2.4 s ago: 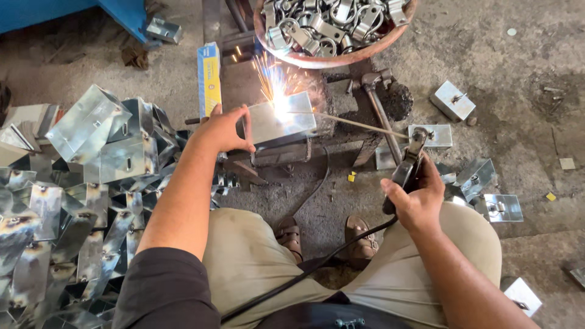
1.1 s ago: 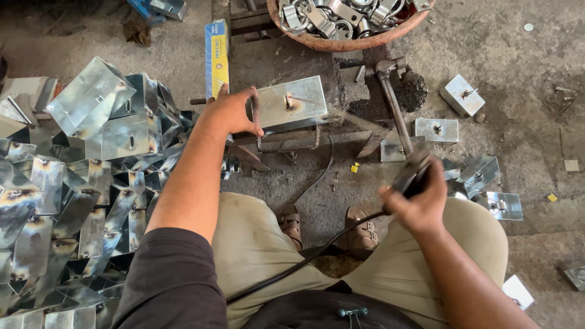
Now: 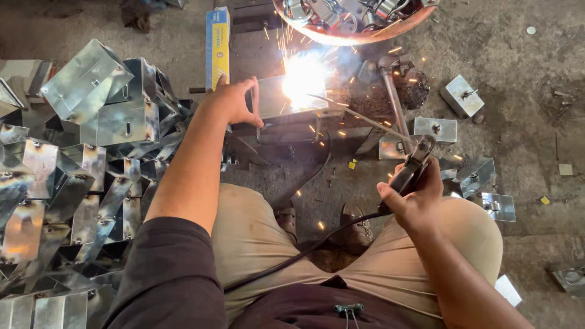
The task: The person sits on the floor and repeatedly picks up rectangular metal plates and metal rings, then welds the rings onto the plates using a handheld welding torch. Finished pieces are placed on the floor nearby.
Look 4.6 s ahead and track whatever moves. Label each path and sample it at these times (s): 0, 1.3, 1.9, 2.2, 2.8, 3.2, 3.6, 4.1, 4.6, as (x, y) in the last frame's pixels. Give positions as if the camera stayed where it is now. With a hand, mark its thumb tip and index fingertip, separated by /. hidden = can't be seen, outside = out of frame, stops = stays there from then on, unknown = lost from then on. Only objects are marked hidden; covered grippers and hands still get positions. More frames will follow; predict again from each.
black welding electrode holder: (409, 174) (428, 171) (276, 243) (267, 231) (269, 222) (271, 219) (266, 218) (276, 219) (279, 232)
left hand: (259, 130)/(252, 78) (268, 132)/(251, 81) (343, 202)/(339, 190) (345, 196)/(344, 190) (347, 197)/(346, 190) (349, 198)/(349, 189) (352, 197)/(353, 188) (351, 199)/(352, 187) (349, 194)/(347, 181)
right hand: (383, 185)/(407, 166) (432, 167)/(446, 138) (271, 263)/(272, 225) (264, 247)/(263, 212) (266, 237)/(266, 202) (268, 235)/(268, 199) (263, 236)/(263, 198) (272, 234)/(274, 198) (276, 248)/(277, 210)

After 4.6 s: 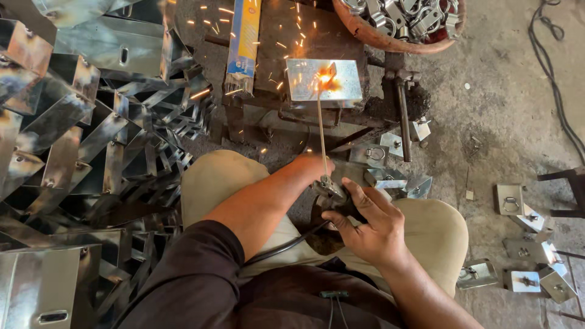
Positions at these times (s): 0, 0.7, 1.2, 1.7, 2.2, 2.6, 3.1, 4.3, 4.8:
black welding electrode holder: (339, 199) (343, 189) (401, 196) (454, 249) (412, 270) (416, 291) hidden hidden hidden
rectangular slotted metal box: (324, 80) (324, 80) (324, 80) (305, 81) (351, 108) outside (562, 271) hidden hidden
rectangular slotted metal box: hidden hidden hidden hidden hidden hidden hidden (243, 60) (306, 99)
left hand: (329, 183)/(327, 172) (329, 189)/(328, 175) (332, 170)/(328, 153) (278, 113)/(271, 45) (354, 141)/(393, 103) (540, 248)/outside (303, 89)/(295, 71) (186, 16)/(193, 29) (273, 85)/(282, 81)
right hand: (326, 214)/(348, 177) (329, 204)/(349, 170) (393, 199)/(409, 173) (475, 243)/(462, 240) (416, 267)/(413, 273) (426, 278)/(421, 279) (507, 220)/(500, 222) (373, 123)/(370, 124) (369, 122)/(369, 120)

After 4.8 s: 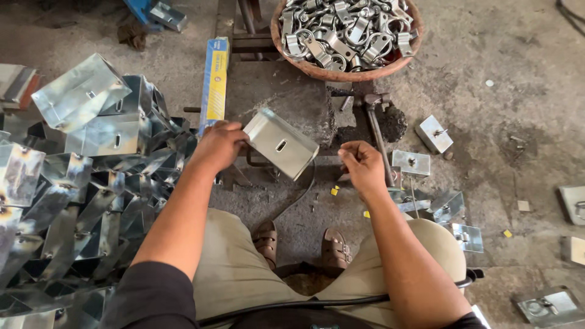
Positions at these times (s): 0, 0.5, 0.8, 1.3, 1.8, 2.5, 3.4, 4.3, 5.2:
rectangular slotted metal box: (280, 143) (284, 155) (282, 162) (282, 162) (282, 162) (291, 153) (294, 152) (270, 103) (279, 114)
metal ring with bracket: hidden hidden hidden (341, 61) (296, 128) (277, 126) (280, 130) (268, 93) hidden
metal-handled hammer: (378, 135) (378, 135) (378, 135) (378, 135) (378, 135) (369, 115) (337, 135) (364, 134) (361, 130)
left hand: (240, 142)/(247, 137) (319, 96)/(316, 88) (373, 59)/(361, 46) (347, 68)/(340, 63) (293, 115)/(294, 116) (276, 111)/(273, 110) (278, 118)/(279, 113) (270, 134)/(267, 127) (278, 103)/(275, 100)
right hand: (339, 151)/(341, 148) (304, 169)/(316, 165) (312, 167)/(320, 159) (344, 152)/(353, 141) (344, 159)/(363, 134) (370, 149)/(371, 152) (356, 179)/(355, 178) (379, 168)/(384, 152) (472, 272)/(483, 265)

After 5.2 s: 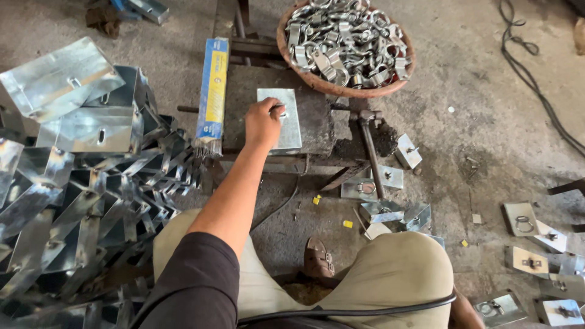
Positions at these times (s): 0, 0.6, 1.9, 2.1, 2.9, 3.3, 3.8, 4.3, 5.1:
black welding electrode holder: hidden (528, 226) (373, 197) (372, 195) (370, 196) (368, 193) (377, 192) (396, 190) (410, 193)
left hand: (282, 107)/(279, 104) (273, 103)/(274, 99) (271, 104)/(272, 100) (271, 104)/(272, 100) (268, 104)/(271, 100) (265, 106)/(268, 98) (269, 101)/(269, 98) (271, 117)/(249, 106) (247, 143)/(292, 139)
right hand: (450, 276)/(458, 269) (553, 221)/(539, 213) (350, 200)/(372, 183) (349, 200)/(371, 184) (347, 201)/(369, 182) (346, 202)/(367, 184) (352, 197)/(375, 182) (403, 186)/(398, 173) (432, 186)/(408, 181)

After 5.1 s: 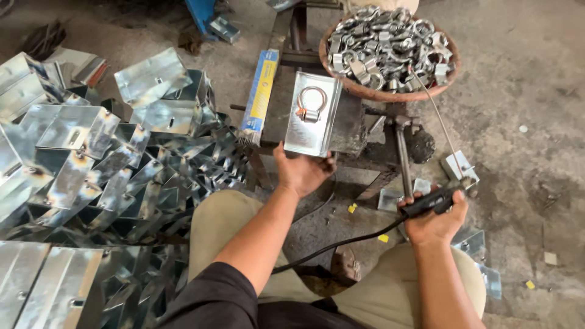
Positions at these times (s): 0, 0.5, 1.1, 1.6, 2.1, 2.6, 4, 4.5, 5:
black welding electrode holder: (435, 199) (438, 198) (419, 194) (407, 187) (407, 187) (406, 187) (369, 194) (276, 206) (267, 204)
rectangular slotted metal box: (312, 115) (317, 116) (318, 131) (315, 127) (316, 127) (316, 127) (306, 132) stops
left hand: (280, 138)/(319, 137) (290, 142)/(319, 139) (285, 152)/(286, 111) (283, 150)/(284, 106) (283, 150)/(285, 106) (285, 151)/(285, 108) (326, 218)/(327, 191) (328, 224)/(331, 199) (337, 216)/(339, 192)
right hand: (459, 193)/(434, 187) (451, 193)/(437, 186) (397, 202)/(420, 186) (383, 202)/(405, 183) (381, 203)/(404, 184) (381, 204)/(405, 183) (335, 215)/(384, 181) (282, 233)/(271, 199) (272, 233)/(265, 199)

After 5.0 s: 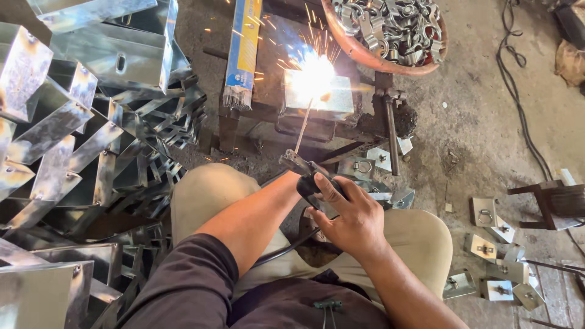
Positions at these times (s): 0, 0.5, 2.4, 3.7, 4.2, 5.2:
rectangular slotted metal box: (318, 92) (318, 92) (306, 87) (546, 267) hidden hidden
left hand: (344, 186)/(343, 161) (345, 184)/(344, 159) (283, 111)/(289, 43) (355, 149)/(358, 124) (220, 52)/(201, 23) outside
right hand: (311, 210)/(317, 174) (314, 213)/(320, 175) (409, 274)/(408, 268) (470, 269)/(461, 273) (395, 164)/(389, 165) (352, 165)/(350, 164)

